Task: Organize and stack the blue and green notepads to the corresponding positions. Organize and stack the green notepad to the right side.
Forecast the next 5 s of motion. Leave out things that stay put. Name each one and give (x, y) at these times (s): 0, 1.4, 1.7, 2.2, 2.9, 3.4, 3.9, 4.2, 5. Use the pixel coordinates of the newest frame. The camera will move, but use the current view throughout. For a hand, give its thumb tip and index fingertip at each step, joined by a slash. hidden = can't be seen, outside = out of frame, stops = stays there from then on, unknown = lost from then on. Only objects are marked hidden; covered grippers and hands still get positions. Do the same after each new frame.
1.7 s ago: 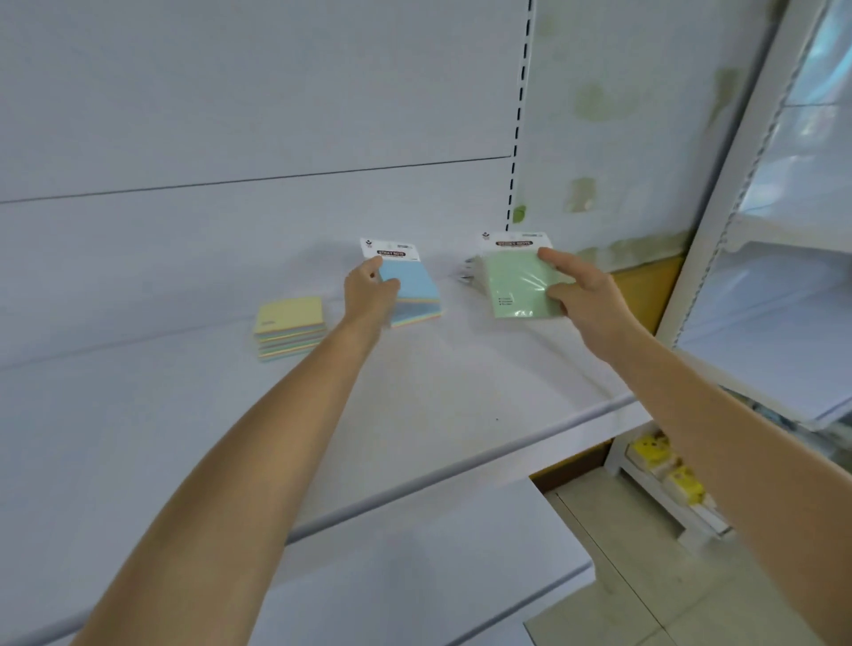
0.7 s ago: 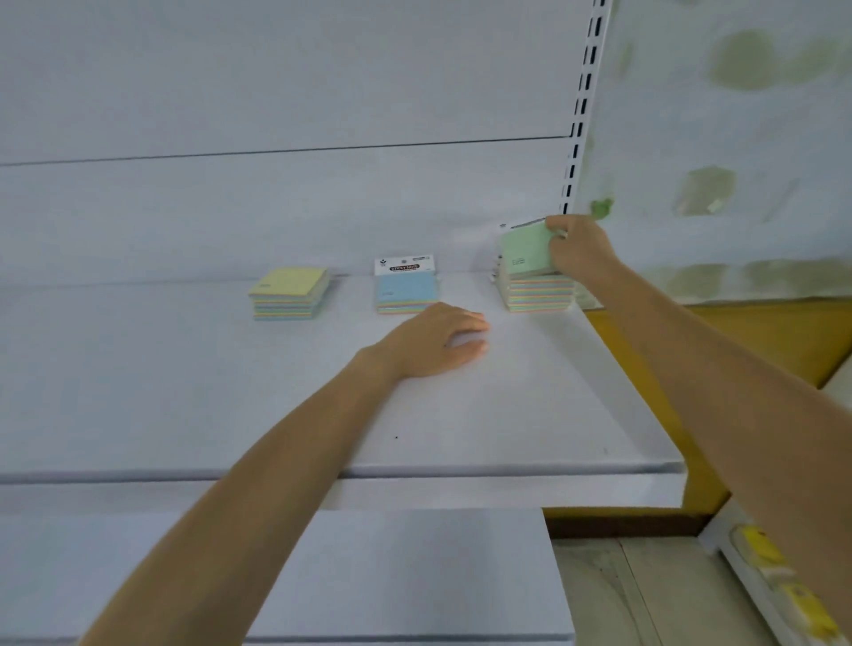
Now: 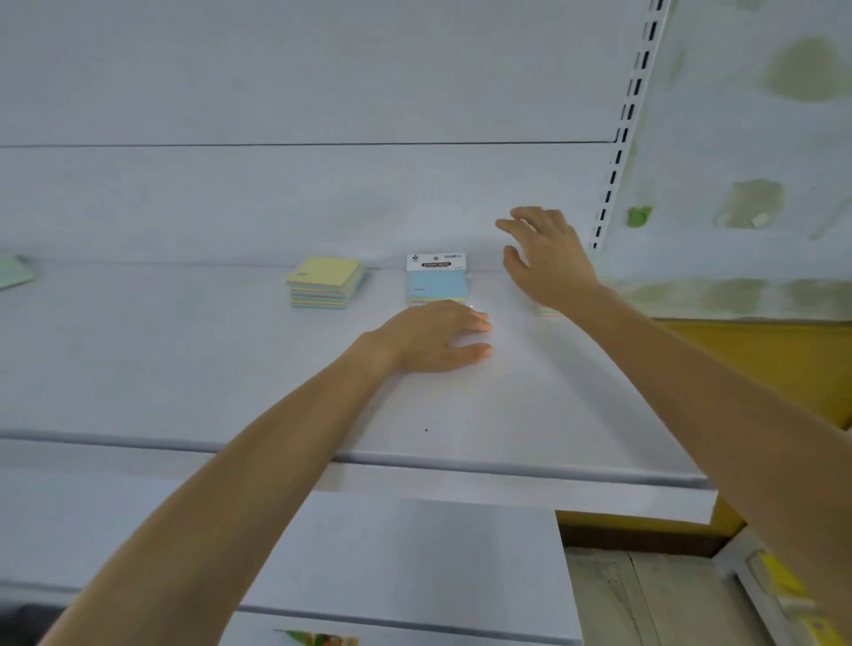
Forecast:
green notepad: hidden outside outside outside outside (98, 252) (302, 264) (400, 237) (498, 219)
green notepad: hidden outside outside (12, 266) (39, 263) (178, 316) (420, 343) (559, 267) (568, 254)
left hand: (486, 346)/(489, 323) outside outside outside outside (96, 264)/(117, 223) (302, 273)/(318, 229) (410, 245)/(382, 223) (473, 232)/(471, 215)
right hand: (511, 246)/(502, 220) outside outside/(10, 251) (15, 258)/(27, 251) (50, 270)/(65, 245) (189, 331)/(210, 294) (446, 367)/(458, 325) (594, 291)/(601, 255) (604, 255)/(600, 265)

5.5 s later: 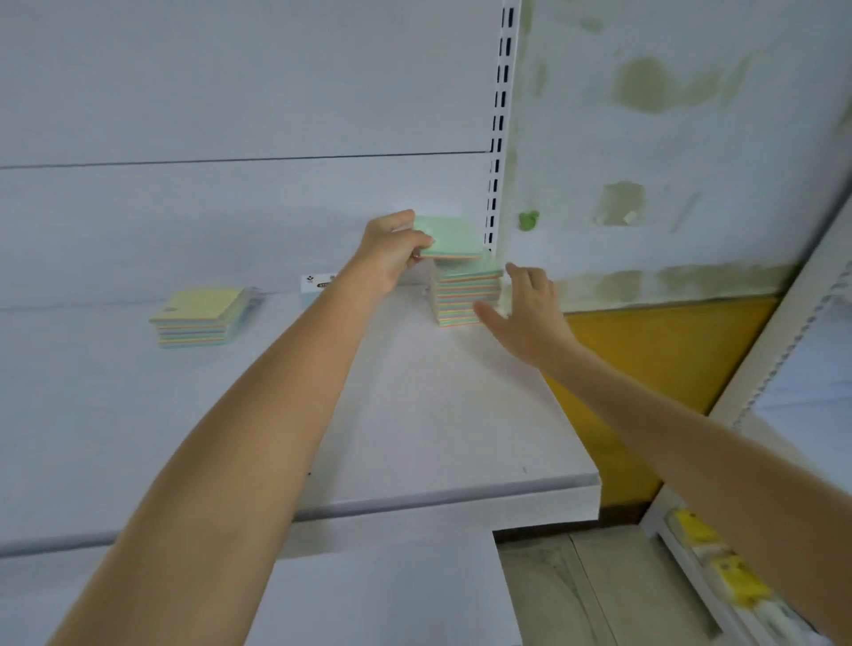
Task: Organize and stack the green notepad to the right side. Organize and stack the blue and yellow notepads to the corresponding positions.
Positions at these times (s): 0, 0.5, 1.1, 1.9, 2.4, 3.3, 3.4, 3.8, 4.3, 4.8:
green notepad: (447, 237) (465, 252) stops
left hand: (427, 248)/(417, 227) (470, 266)/(451, 251) (464, 269)/(457, 254) (158, 283)/(157, 252) outside outside outside outside outside outside
right hand: (476, 302)/(506, 265) (456, 350)/(470, 336) (460, 349)/(475, 352) (221, 349)/(212, 321) outside outside outside outside outside outside

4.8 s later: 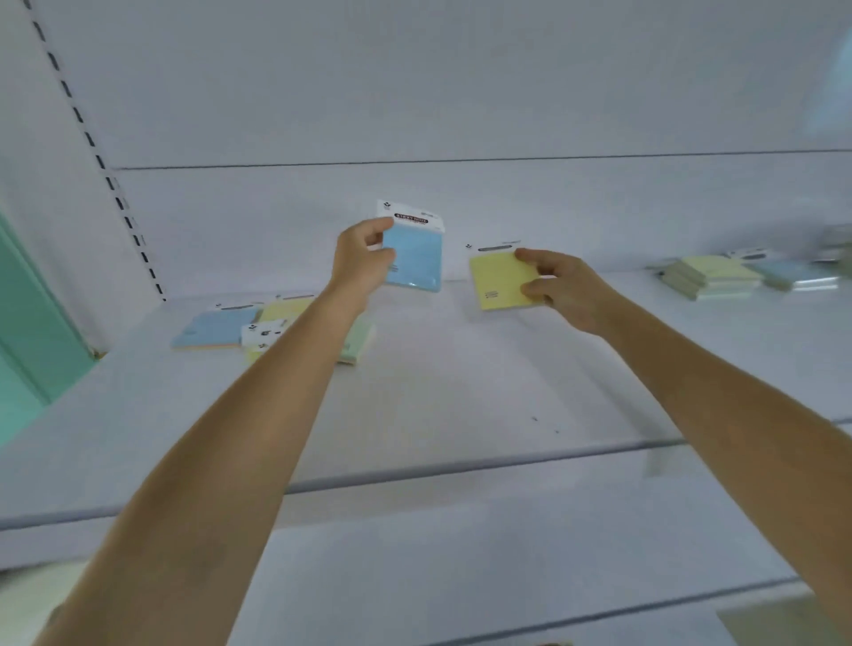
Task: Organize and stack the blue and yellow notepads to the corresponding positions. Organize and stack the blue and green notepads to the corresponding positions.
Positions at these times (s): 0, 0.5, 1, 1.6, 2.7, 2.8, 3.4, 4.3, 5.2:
blue notepad: (413, 252) (665, 284) (712, 234) (679, 234) (793, 264) (798, 265) (784, 263) stops
yellow notepad: (502, 278) (800, 325) (844, 268) (712, 257) (720, 262) stops
green notepad: (355, 340) (355, 340) (355, 340) (355, 340) (355, 340) (355, 340) (355, 340) (355, 340) (326, 329)
left hand: (387, 254)/(391, 223) (641, 289)/(627, 259) (696, 234)/(677, 209) (668, 234)/(644, 212) (798, 263)/(783, 257) (811, 262)/(790, 259) (842, 263)/(813, 244) (567, 327)/(532, 299) (207, 343)/(189, 318)
right hand: (523, 292)/(514, 256) (836, 347)/(810, 304) outside (738, 260)/(718, 245) outside/(848, 297) outside/(847, 296) outside/(847, 289) (645, 392)/(602, 343) (323, 349)/(318, 305)

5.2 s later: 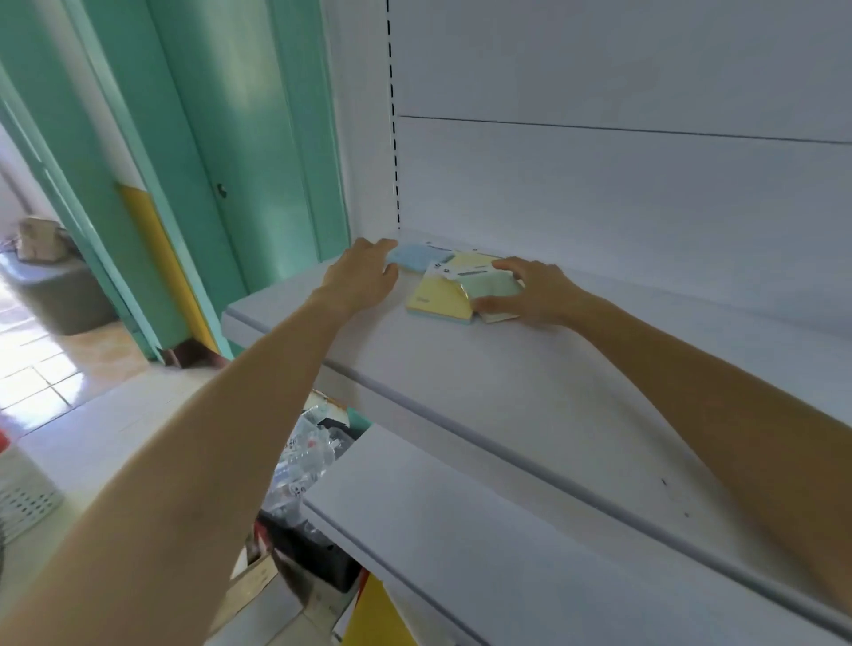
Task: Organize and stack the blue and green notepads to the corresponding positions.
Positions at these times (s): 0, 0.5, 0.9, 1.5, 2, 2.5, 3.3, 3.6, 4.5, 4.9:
blue notepad: (417, 256) (432, 256) (419, 254) (474, 239) outside outside outside outside outside outside
green notepad: (489, 288) (494, 287) (508, 287) (586, 299) outside hidden hidden hidden hidden hidden
left hand: (393, 262)/(391, 240) (421, 260)/(417, 239) (411, 258)/(414, 228) (453, 234)/(466, 210) outside outside outside outside unknown
right hand: (473, 302)/(491, 264) (500, 291)/(508, 257) (510, 285)/(520, 276) (624, 322)/(623, 284) outside unknown

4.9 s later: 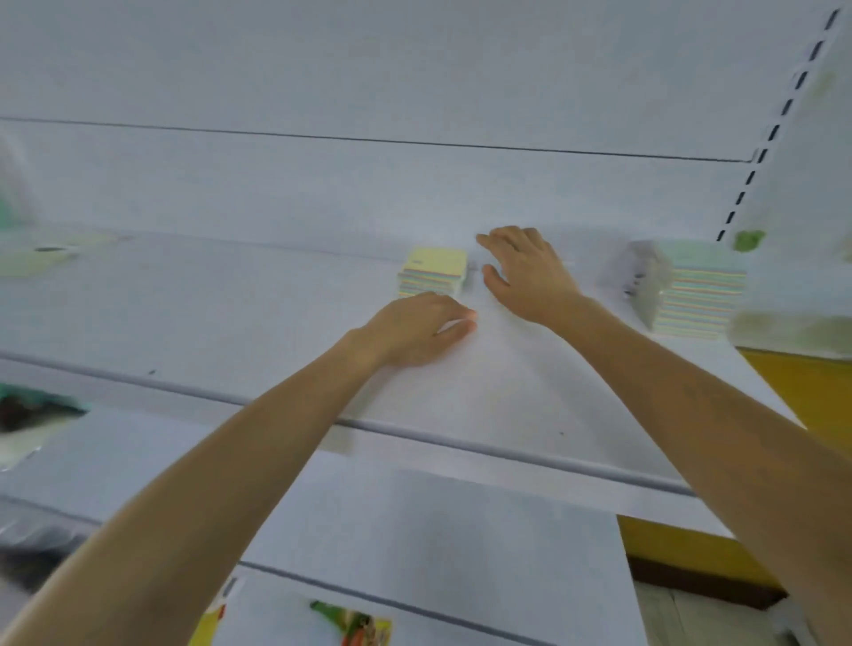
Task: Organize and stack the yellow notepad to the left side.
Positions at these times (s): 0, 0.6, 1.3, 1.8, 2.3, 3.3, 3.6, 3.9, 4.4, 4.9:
yellow notepad: (27, 261) (27, 261) (44, 258) (34, 247) (27, 249) (259, 268) (307, 271) (354, 232) (376, 208) (443, 230)
yellow notepad: (83, 241) (83, 241) (88, 238) (98, 245) (102, 248) (323, 310) (384, 304) (436, 244) (445, 253) (447, 261)
left hand: (472, 320)/(478, 314) (113, 288)/(127, 283) (22, 257)/(36, 253) (6, 247)/(13, 250) (5, 244)/(25, 237) (225, 266)/(248, 242) (272, 269)/(293, 244) (320, 230)/(337, 207) (345, 207)/(356, 184) (416, 218)/(424, 199)
right hand: (489, 267)/(481, 235) (151, 274)/(158, 247) (88, 229)/(100, 244) (103, 238)/(108, 238) (99, 250)/(111, 237) (336, 324)/(349, 296) (402, 319)/(413, 292) (455, 260)/(466, 235) (465, 258)/(473, 249) (434, 271)/(473, 259)

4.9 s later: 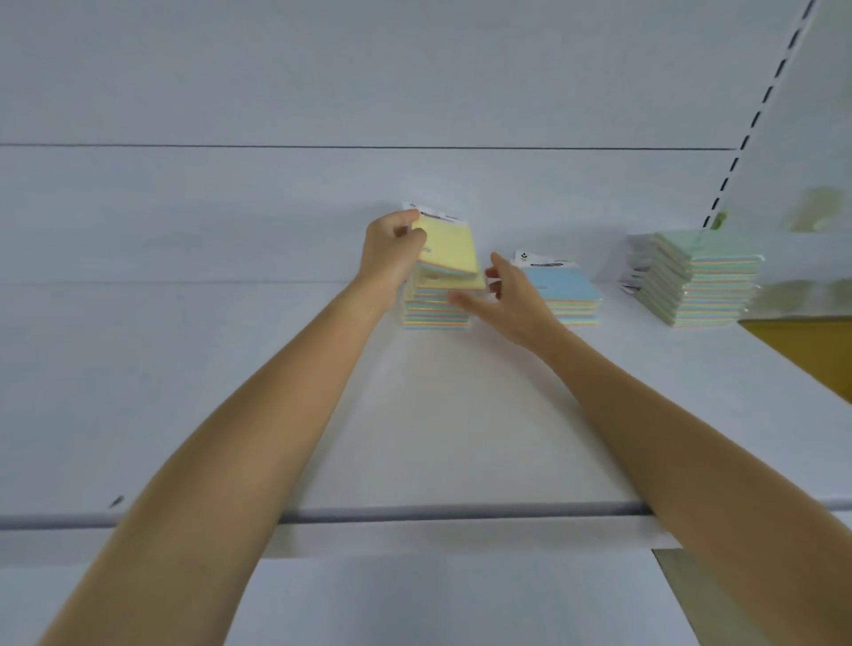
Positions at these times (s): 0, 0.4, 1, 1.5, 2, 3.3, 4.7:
yellow notepad: (445, 245) (449, 261) (439, 262) (438, 259) (445, 262) (440, 261) (436, 261)
left hand: (416, 236)/(417, 212) (433, 253)/(430, 240) (421, 282)/(426, 256) (420, 270)/(412, 252) (429, 282)/(420, 255) (427, 294)/(411, 262) (421, 303)/(413, 277)
right hand: (447, 294)/(479, 273) (443, 330)/(473, 286) (454, 292)/(467, 267) (461, 275)/(466, 254) (477, 283)/(468, 259) (462, 297)/(466, 258) (461, 306)/(475, 268)

